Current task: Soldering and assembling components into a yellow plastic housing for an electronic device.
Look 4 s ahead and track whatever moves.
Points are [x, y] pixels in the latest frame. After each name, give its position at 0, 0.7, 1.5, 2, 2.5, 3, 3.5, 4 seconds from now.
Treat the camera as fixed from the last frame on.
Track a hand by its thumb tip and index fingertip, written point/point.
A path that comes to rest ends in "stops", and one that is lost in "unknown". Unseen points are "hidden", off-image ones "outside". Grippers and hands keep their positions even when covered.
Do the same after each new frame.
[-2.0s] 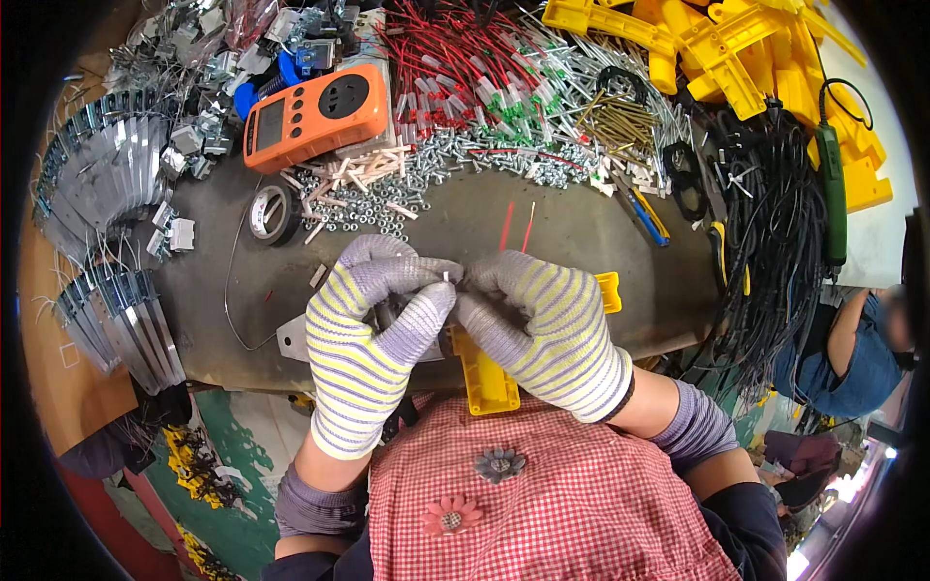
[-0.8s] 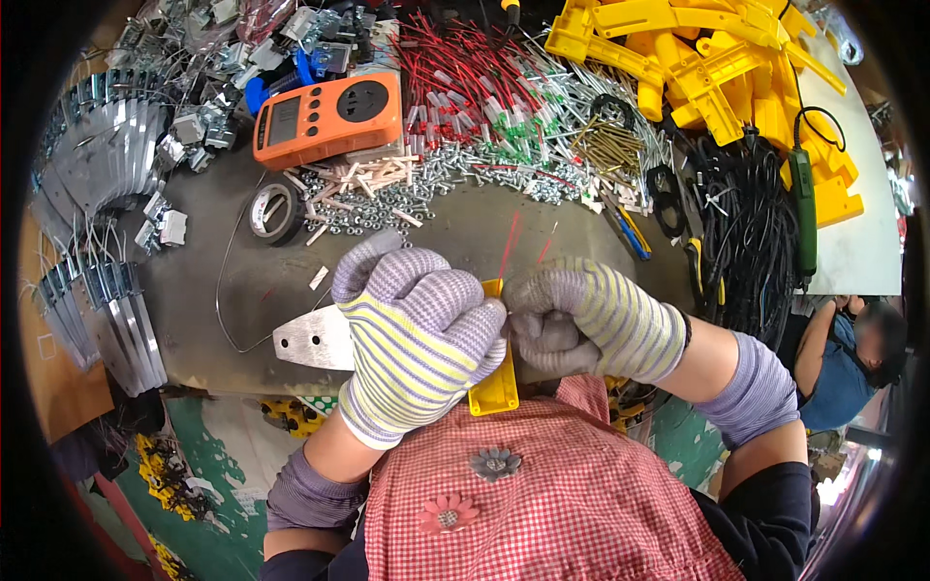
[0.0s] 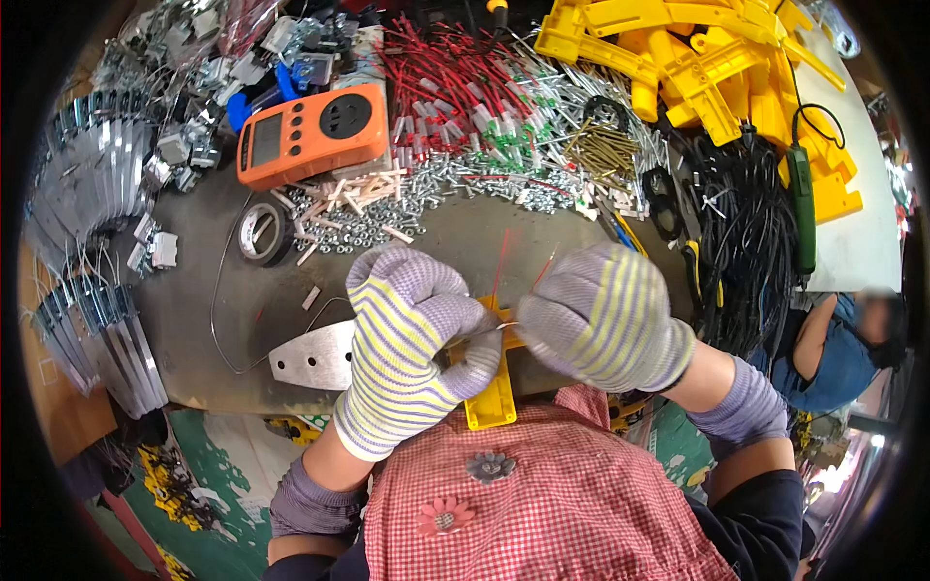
yellow plastic housing with metal blade and wires: [484, 349] [499, 342] [497, 341] [495, 346] [489, 352] [511, 350] [505, 337] [491, 341]
black power cord: hidden hidden hidden hidden hidden hidden [761, 211] [873, 192]
small white insulating sleeve: hidden hidden hidden [535, 298] [493, 318] [494, 309] [495, 301] [472, 321]
left hand: [484, 345]/[475, 330] [479, 351]/[479, 330] [470, 325]/[471, 315] [484, 332]/[479, 313] [467, 343]/[470, 316] [474, 335]/[462, 310] [440, 319]/[453, 303] [414, 359]/[396, 294]
right hand: [520, 327]/[536, 304] [525, 341]/[544, 310] [584, 220]/[589, 219] [541, 305]/[539, 286] [523, 320]/[517, 305] [490, 313]/[503, 294] [738, 216]/[780, 189] [882, 174]/[879, 141]

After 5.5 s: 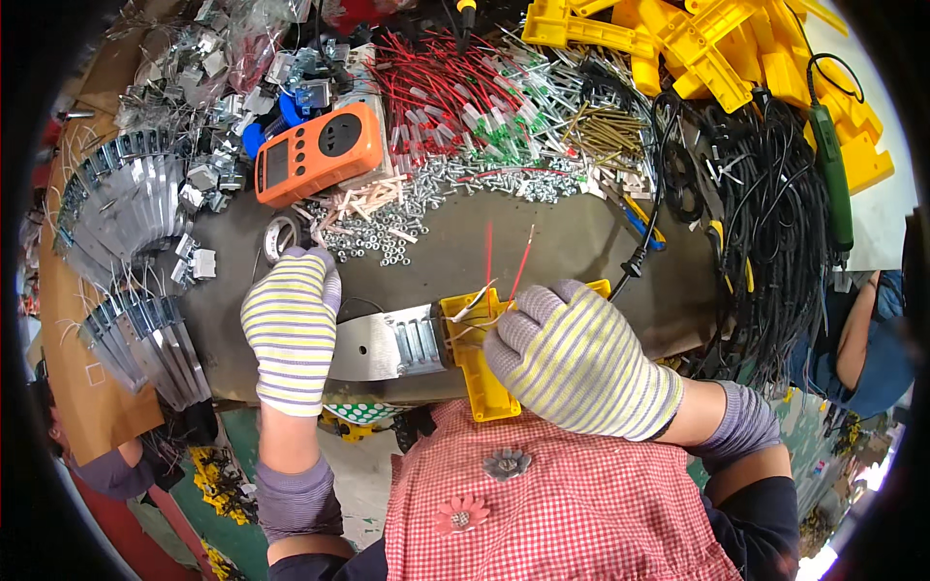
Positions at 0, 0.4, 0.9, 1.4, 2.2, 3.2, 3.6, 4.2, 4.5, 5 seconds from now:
black power cord: [635, 261] [631, 255] [635, 250] [647, 250] [618, 253] [687, 204] [664, 220] [641, 188] [622, 212] [620, 214]
small white insulating sleeve: hidden hidden [479, 322] [502, 334] hidden hidden hidden hidden hidden hidden
left hand: [327, 272]/[324, 264] [319, 282]/[317, 269] [466, 328]/[455, 310] [481, 331]/[472, 316] [427, 351]/[434, 311] [369, 477]/[363, 460] [523, 367]/[480, 300] [365, 459]/[362, 462] [457, 371]/[445, 350] [461, 380]/[458, 364]
right hand: [510, 371]/[519, 356] [541, 331]/[545, 312] [553, 331]/[561, 310] [554, 342]/[559, 320] [510, 375]/[514, 343] [630, 304]/[624, 281] [582, 316]/[580, 292] [602, 277]/[598, 254] [554, 301]/[550, 278] [492, 273]/[507, 264]

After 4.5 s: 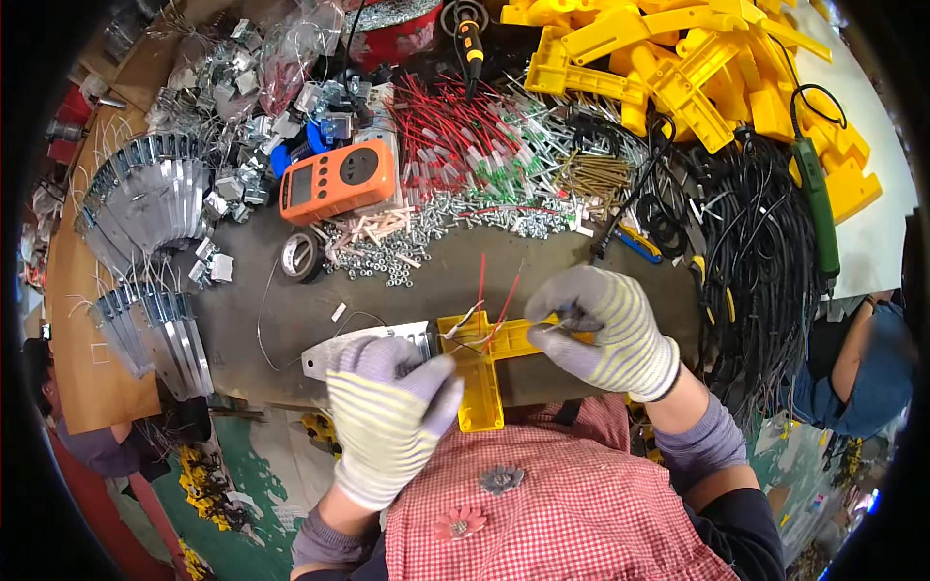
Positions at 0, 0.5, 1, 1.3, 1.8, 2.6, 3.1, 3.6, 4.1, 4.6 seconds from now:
black power cord: [602, 247] [603, 250] [570, 273] [563, 272] [565, 273] [578, 269] [577, 269] [581, 267] [578, 269] [573, 269]
left hand: [449, 384]/[440, 363] [453, 393]/[451, 379] [446, 354]/[448, 337] [408, 360]/[400, 332] [455, 361]/[453, 338] [478, 368]/[470, 350] [474, 359]/[466, 341] [474, 359]/[466, 340] [466, 356]/[460, 343] [473, 362]/[468, 343]
right hand: [538, 324]/[536, 303] [486, 298]/[501, 292] [462, 374]/[460, 350] [453, 375]/[460, 357] [463, 377]/[464, 348] [509, 385]/[510, 355] [509, 375]/[517, 338] [506, 369]/[514, 344] [500, 368]/[510, 341] [525, 370]/[525, 354]

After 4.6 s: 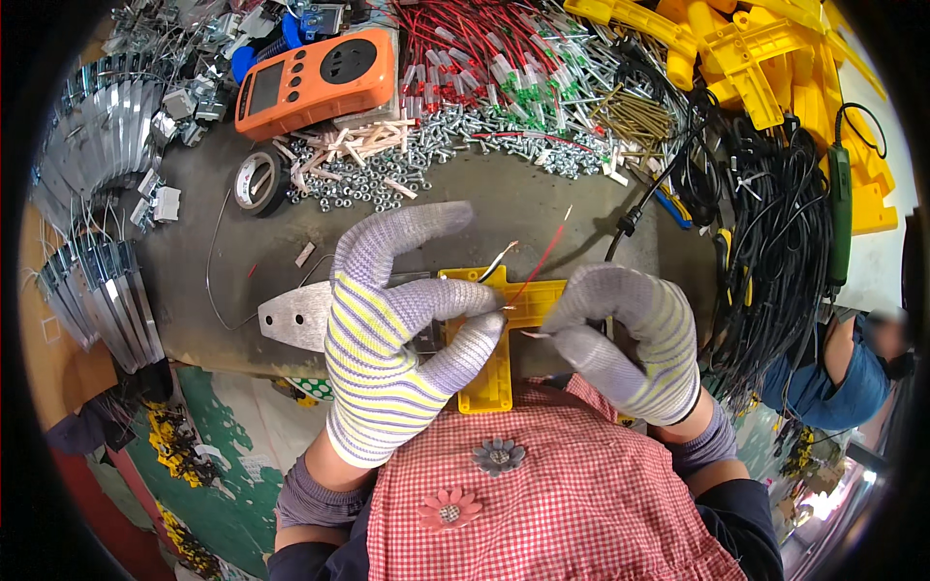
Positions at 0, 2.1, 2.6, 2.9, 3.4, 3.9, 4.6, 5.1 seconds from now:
yellow plastic housing with metal blade and wires: [477, 308] [480, 311] [483, 307] [497, 306] [502, 328] [500, 332] [501, 314] [498, 311]
black power cord: [628, 224] [658, 205] [667, 211] [671, 204] [670, 214] [672, 208] [675, 201] [671, 198]
left hand: [484, 328]/[481, 304] [484, 328]/[483, 308] [483, 343]/[479, 328] [523, 334]/[510, 234] [537, 268]/[537, 201] [538, 268]/[549, 193] [563, 301]/[612, 191] [564, 303]/[603, 191]
right hand: [556, 346]/[557, 325] [532, 353]/[538, 341] [541, 348]/[558, 319] [561, 289]/[580, 282] [554, 309]/[573, 292] [548, 327]/[582, 292] [632, 313]/[620, 284] [620, 308]/[628, 279]

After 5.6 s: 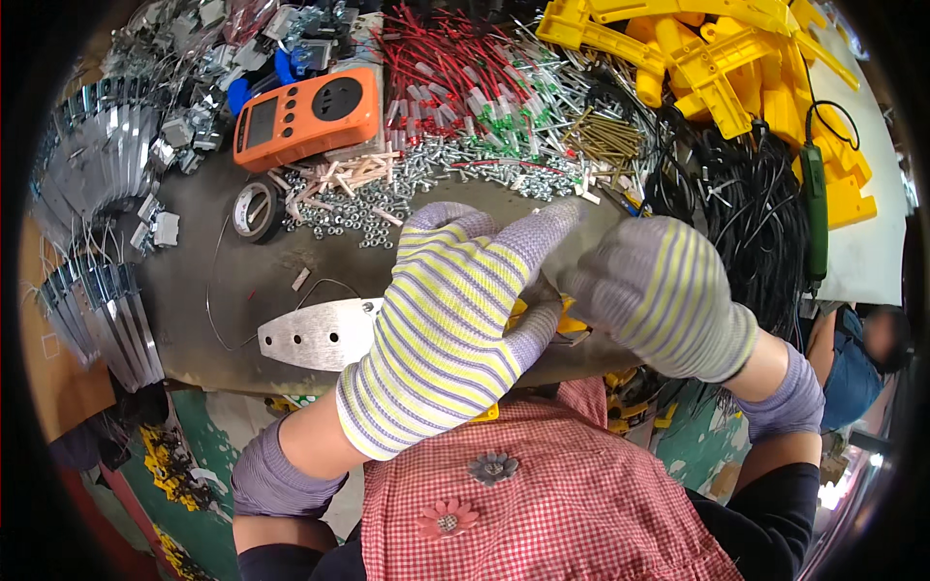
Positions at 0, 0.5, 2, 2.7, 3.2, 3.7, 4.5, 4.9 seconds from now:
yellow plastic housing with metal blade and wires: [487, 322] hidden [461, 327] stops
black power cord: [645, 206] [635, 214] [628, 261] stops
black and orange soldering iron: hidden outside outside outside outside [582, 123] [597, 121] [677, 169]
thin solder wire: [206, 298] [206, 298] [267, 251] [234, 261] [230, 289] [230, 297] [233, 302] [264, 341]
left hand: [538, 312]/[565, 215] [553, 324]/[590, 225] [228, 252]/[230, 245] [351, 300]/[342, 289] [391, 301]/[412, 271] [404, 286]/[423, 266] [398, 291]/[410, 270] [475, 344]/[491, 322]
right hand: [582, 314]/[578, 283] [591, 309]/[590, 285] [327, 232]/[321, 221] [528, 3]/outside outside [618, 28]/[591, 43] [639, 26]/[614, 36] [717, 79]/[688, 78]

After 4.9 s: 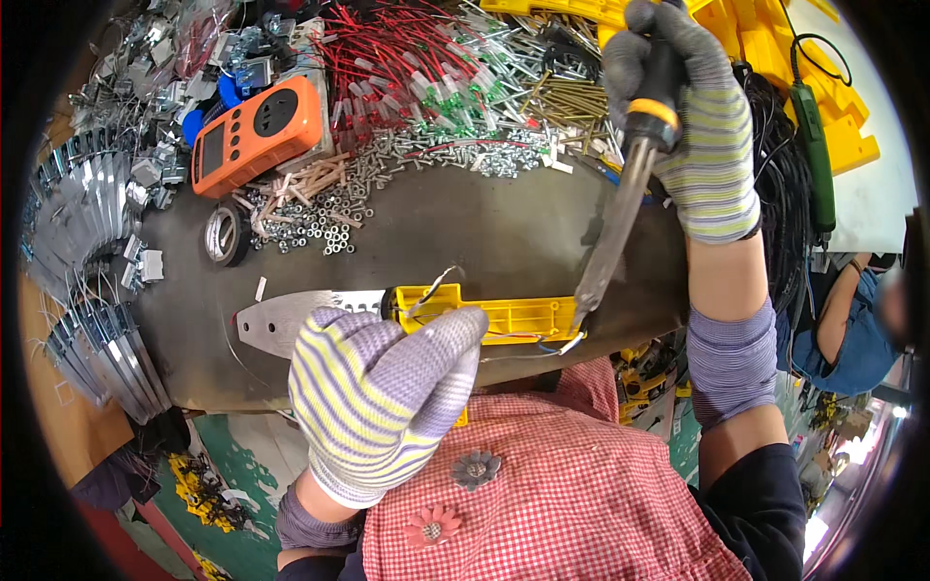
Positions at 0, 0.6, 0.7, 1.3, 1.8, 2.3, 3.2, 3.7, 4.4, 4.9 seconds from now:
black and orange soldering iron: [651, 121] [633, 134] [630, 135] [629, 138] [680, 116] [526, 195] [562, 175] outside outside outside
thin solder wire: [240, 360] [252, 345] [251, 347] [251, 342] [226, 343] [226, 340] [173, 285] [167, 317] stops
left hand: [442, 341]/[453, 317] [460, 337]/[475, 318] [460, 341]/[474, 320] [481, 335]/[489, 317] [415, 372]/[417, 355] [423, 372]/[427, 355] [275, 305]/[277, 279] [302, 254]/[302, 242] [292, 250]/[285, 223] [458, 388]/[463, 358]
right hand: [678, 13]/[646, 18] [656, 11]/[624, 25] [654, 10]/[622, 24] [657, 8]/[623, 20] outside [573, 5]/[547, 38] [614, 34]/[564, 37] outside outside [564, 361]/[564, 326]

